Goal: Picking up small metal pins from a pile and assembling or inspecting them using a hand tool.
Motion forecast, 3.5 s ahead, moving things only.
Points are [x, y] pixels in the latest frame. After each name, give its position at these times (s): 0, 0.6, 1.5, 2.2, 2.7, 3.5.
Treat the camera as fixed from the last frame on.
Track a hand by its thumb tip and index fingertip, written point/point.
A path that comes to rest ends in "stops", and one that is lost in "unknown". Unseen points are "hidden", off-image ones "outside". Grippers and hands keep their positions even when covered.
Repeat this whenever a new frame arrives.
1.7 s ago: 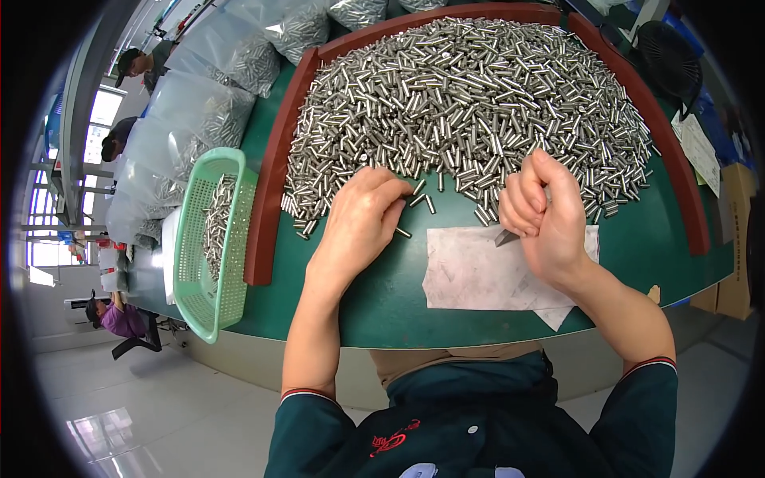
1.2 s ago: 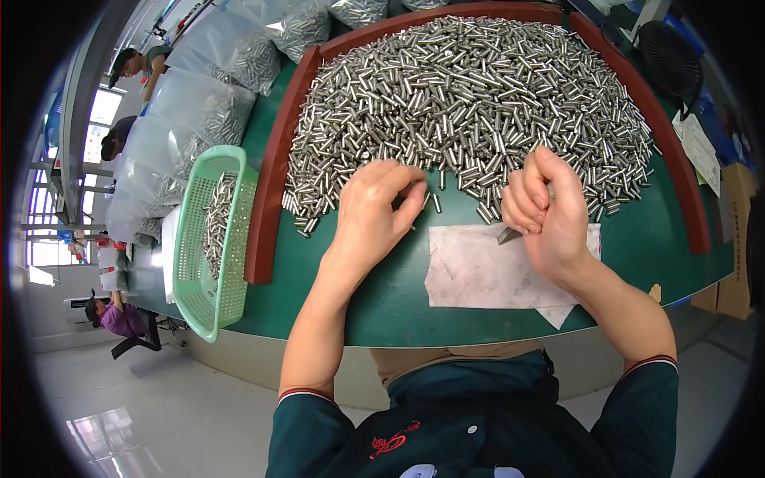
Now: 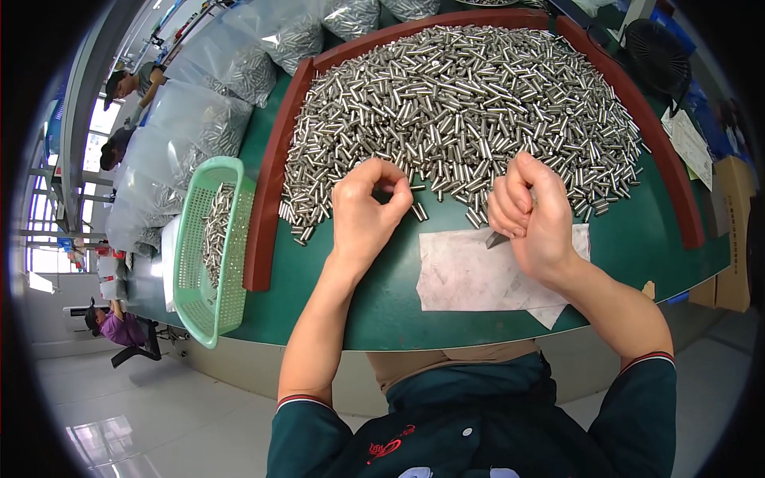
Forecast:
gray metal hand tool: hidden [509, 252] [495, 243] stops
left hand: [399, 184]/[396, 179] [441, 4]/[443, 10] [308, 224]/[305, 218] [344, 221]/[348, 213] [360, 219]/[378, 206] [374, 221]/[394, 201]

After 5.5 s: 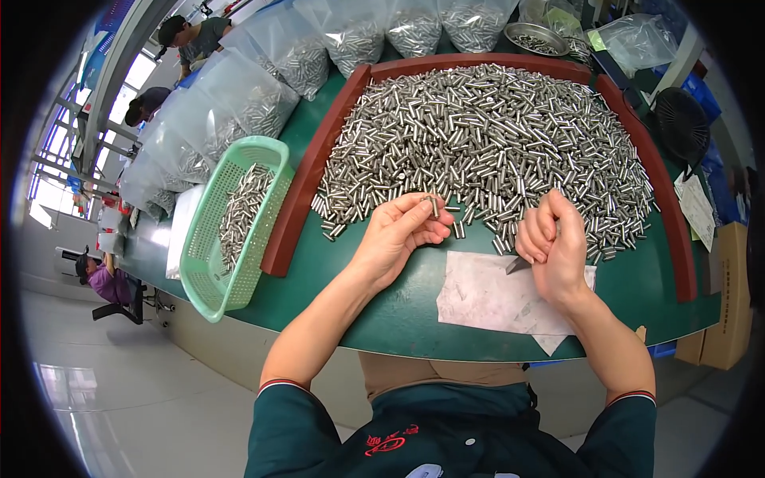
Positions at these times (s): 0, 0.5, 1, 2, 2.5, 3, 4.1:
small bunch of steel pins: [434, 207] [428, 210] [430, 210] [441, 221] [476, 271] stops
left hand: [426, 202]/[439, 206] [415, 203]/[438, 208] [421, 209]/[437, 207] [435, 226]/[445, 219] [468, 274]/[475, 265] stops
right hand: [551, 190]/[552, 236] [552, 190]/[553, 233] [553, 189]/[554, 232] [553, 190]/[552, 236] [562, 193]/[559, 239] [545, 211]/[538, 256] [540, 215]/[531, 260]

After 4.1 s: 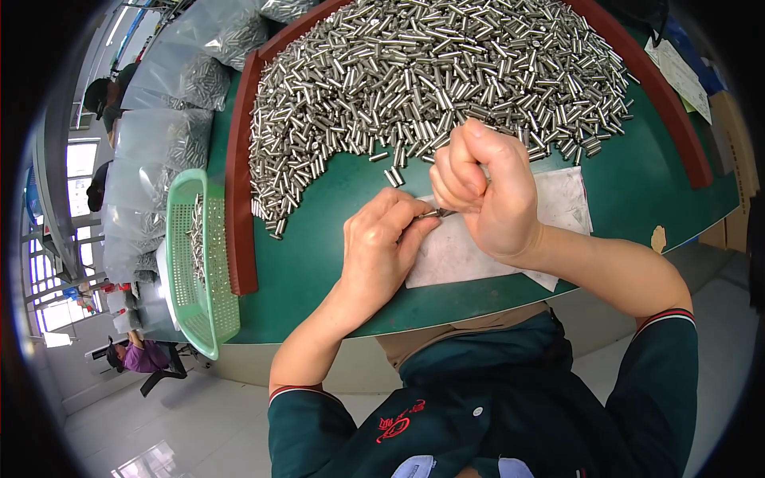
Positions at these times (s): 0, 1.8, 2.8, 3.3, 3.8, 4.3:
gray metal hand tool: [445, 212] [450, 206] [458, 195] [456, 222] [450, 225] [447, 225]
right hand: [470, 123]/[481, 185] [470, 116]/[487, 176] [487, 102]/[501, 169] [472, 136]/[491, 198] [474, 139]/[490, 200] [474, 139]/[491, 205]

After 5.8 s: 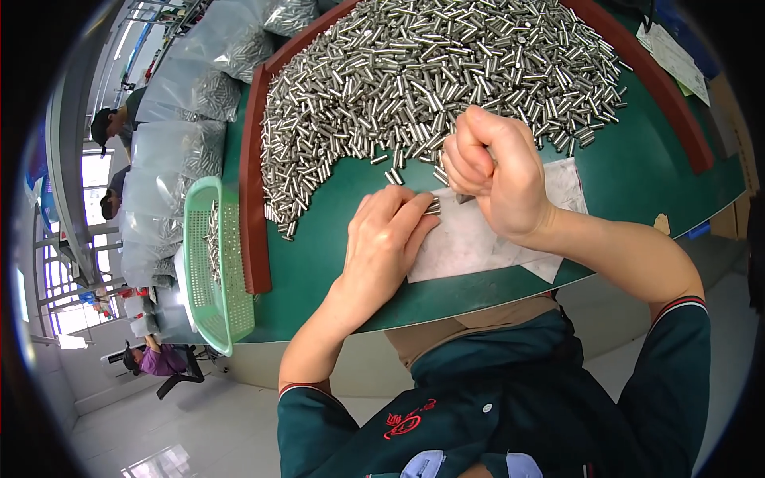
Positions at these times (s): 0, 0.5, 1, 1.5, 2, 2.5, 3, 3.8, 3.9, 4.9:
small bunch of steel pins: [433, 207] [418, 199] [402, 190] [365, 203] hidden hidden hidden hidden hidden hidden
left hand: [427, 220]/[426, 207] [417, 210]/[420, 200] [389, 184]/[416, 186] [338, 164]/[365, 190] [378, 167]/[374, 159] [360, 168]/[371, 164] [360, 165]/[379, 159] [380, 188]/[388, 174] [382, 189]/[389, 176] [387, 181]/[386, 171]

